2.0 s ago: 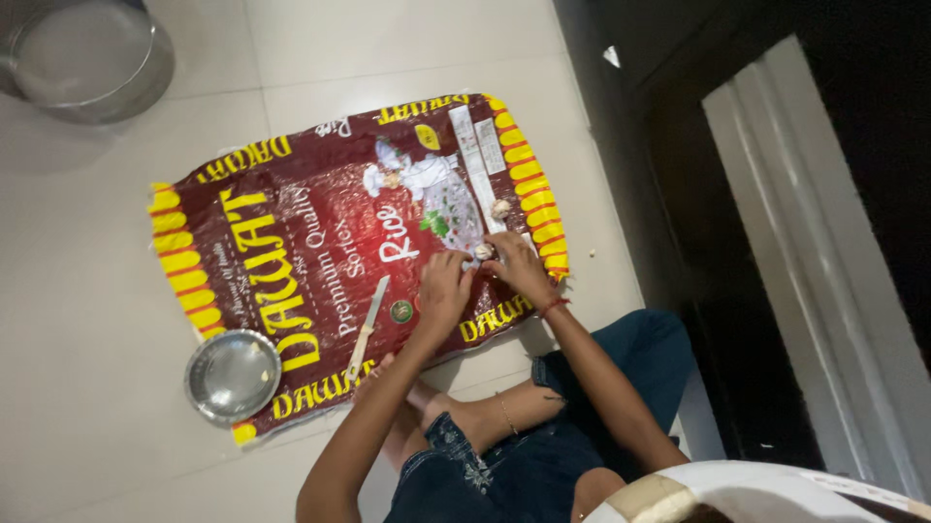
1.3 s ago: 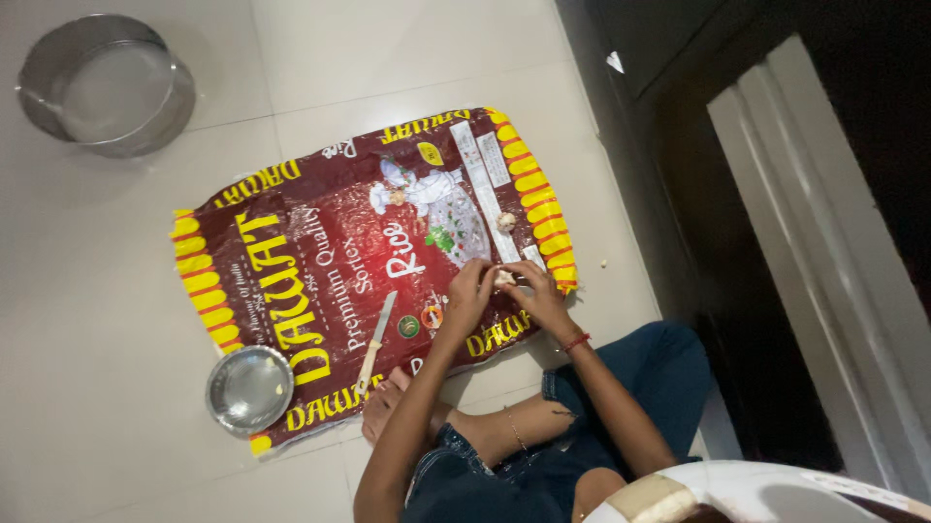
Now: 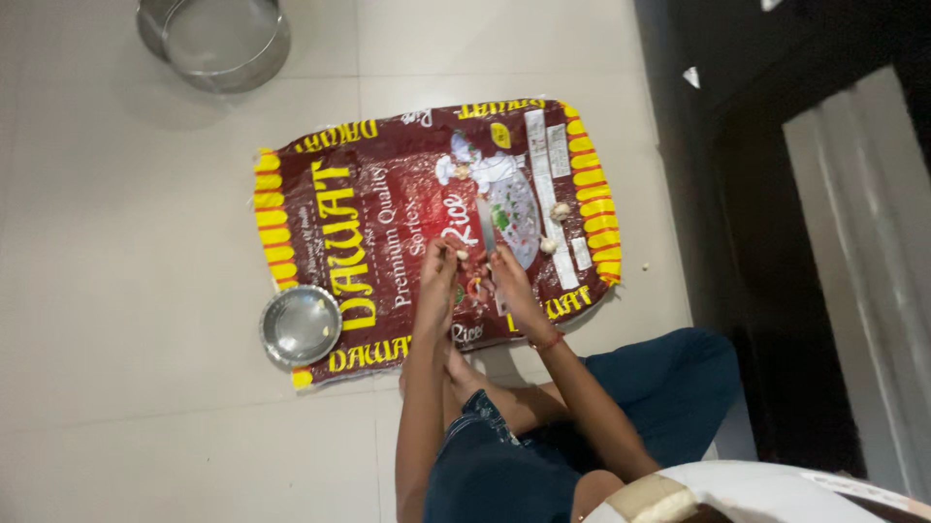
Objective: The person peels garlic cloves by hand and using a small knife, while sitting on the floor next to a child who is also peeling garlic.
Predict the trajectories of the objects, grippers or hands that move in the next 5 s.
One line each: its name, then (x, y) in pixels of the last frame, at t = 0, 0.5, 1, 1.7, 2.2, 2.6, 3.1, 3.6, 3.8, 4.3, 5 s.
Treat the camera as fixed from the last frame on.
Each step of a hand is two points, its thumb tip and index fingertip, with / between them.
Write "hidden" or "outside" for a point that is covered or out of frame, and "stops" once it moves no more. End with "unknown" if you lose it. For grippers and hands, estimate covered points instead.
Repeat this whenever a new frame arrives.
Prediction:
small knife with pale handle: (492, 253) (527, 274) (521, 285) (514, 295) (522, 298) (523, 297) (527, 296) (530, 296) (530, 299) (520, 304) (524, 276)
garlic clove: (461, 254) (491, 275) (493, 295) (498, 306) (508, 298) (506, 299) (514, 306) (518, 306) (520, 305) (512, 292) (478, 268)
left hand: (452, 246)/(458, 247) (502, 276)/(497, 269) (488, 290)/(490, 284) (495, 304)/(495, 290) (508, 310)/(513, 287) (503, 309)/(505, 294) (509, 307)/(508, 297) (513, 308)/(512, 295) (514, 311)/(513, 297) (500, 292)/(502, 287) (474, 282)/(470, 263)
right hand: (494, 257)/(484, 249) (501, 276)/(517, 278) (504, 298)/(523, 288) (510, 309)/(520, 279) (520, 308)/(530, 279) (519, 309)/(527, 286) (521, 305)/(533, 297) (524, 303)/(533, 298) (524, 304)/(533, 300) (519, 309)/(529, 302) (515, 285)/(526, 278)

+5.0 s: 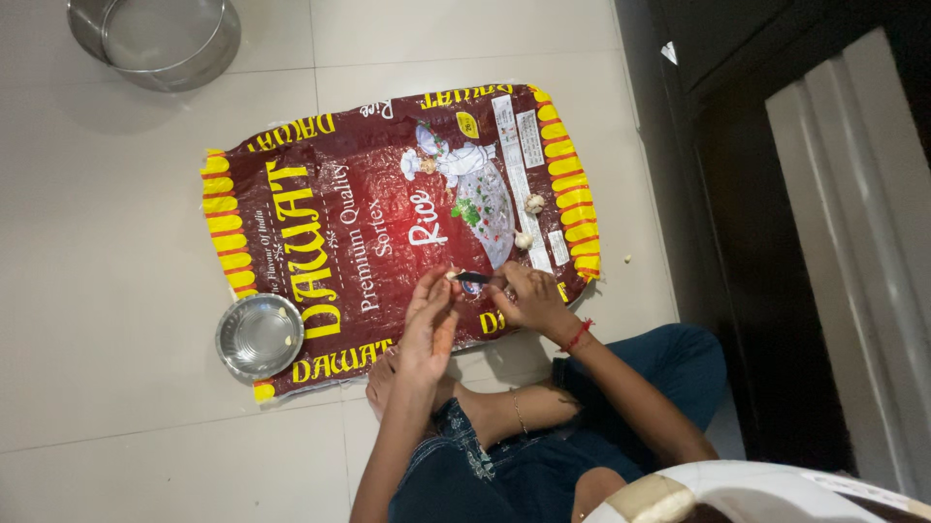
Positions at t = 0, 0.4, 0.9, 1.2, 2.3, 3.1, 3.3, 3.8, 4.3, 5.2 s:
small knife with pale handle: (496, 282) (497, 269) (488, 277) (491, 278) (494, 284) (495, 285) (496, 286) (489, 288) (490, 283) (478, 304)
garlic clove: (451, 275) (452, 278) (472, 288) (476, 290) (479, 292) (480, 293) (480, 293) (476, 296) (479, 292) (468, 290)
left hand: (447, 289)/(442, 269) (448, 288)/(444, 272) (469, 300)/(466, 282) (472, 298)/(471, 283) (474, 304)/(469, 298) (474, 302)/(468, 298) (476, 303)/(471, 301) (475, 302)/(466, 299) (453, 292)/(473, 297) (465, 308)/(468, 284)
right hand: (491, 289)/(502, 282) (485, 286)/(492, 274) (479, 288)/(489, 278) (480, 295)/(492, 280) (487, 292)/(493, 285) (494, 295)/(490, 290) (487, 290)/(496, 292) (488, 293)/(493, 295) (493, 286)/(501, 287) (477, 307)/(487, 298)

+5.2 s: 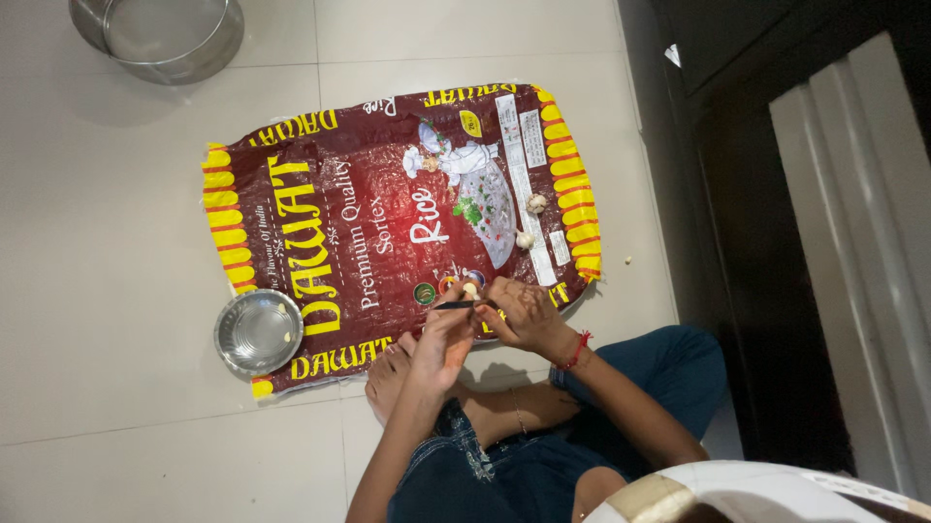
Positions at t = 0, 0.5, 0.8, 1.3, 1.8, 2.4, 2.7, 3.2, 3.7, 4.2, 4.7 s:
small knife with pale handle: (480, 304) (480, 310) (475, 329) (498, 280) (506, 275) (501, 276) (485, 285) (488, 286) (489, 287) (488, 307) (491, 316)
left hand: (467, 308)/(469, 284) (469, 313)/(469, 283) (460, 294)/(452, 278) (458, 292)/(455, 271) (455, 293)/(456, 275) (456, 294)/(462, 279) (464, 300)/(471, 290) (471, 302)/(476, 293) (474, 301)/(478, 295) (470, 305)/(473, 287) (461, 297)/(465, 283)
right hand: (479, 307)/(489, 298) (480, 316)/(491, 307) (476, 335)/(480, 321) (491, 297)/(502, 286) (490, 290)/(512, 284) (488, 281)/(499, 280) (473, 295)/(492, 284) (479, 296)/(494, 284) (483, 294)/(493, 292) (484, 309)/(496, 307) (492, 322)/(501, 318)

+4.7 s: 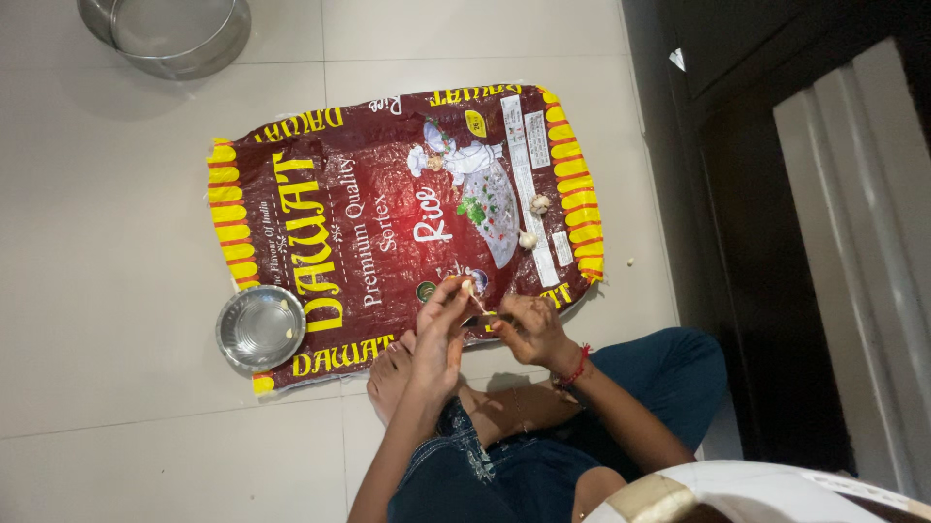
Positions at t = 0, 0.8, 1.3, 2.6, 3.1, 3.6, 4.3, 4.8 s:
small knife with pale handle: (492, 317) (508, 280) (514, 271) (492, 290) (493, 291) (493, 291) (496, 299) (503, 304)
garlic clove: (467, 286) (456, 281) (463, 281) (479, 297) (482, 299) (481, 300) (479, 302) (472, 293)
left hand: (463, 297)/(466, 283) (457, 291)/(456, 276) (464, 291)/(463, 277) (475, 303)/(477, 294) (479, 306)/(478, 296) (487, 312)/(473, 276) (469, 301)/(478, 283) (465, 296)/(474, 283)
right hand: (493, 323)/(502, 319) (501, 288)/(517, 293) (500, 278)/(508, 272) (481, 299)/(493, 292) (485, 301)/(496, 292) (490, 298)/(496, 296) (492, 302)/(505, 304) (499, 308)/(511, 308)

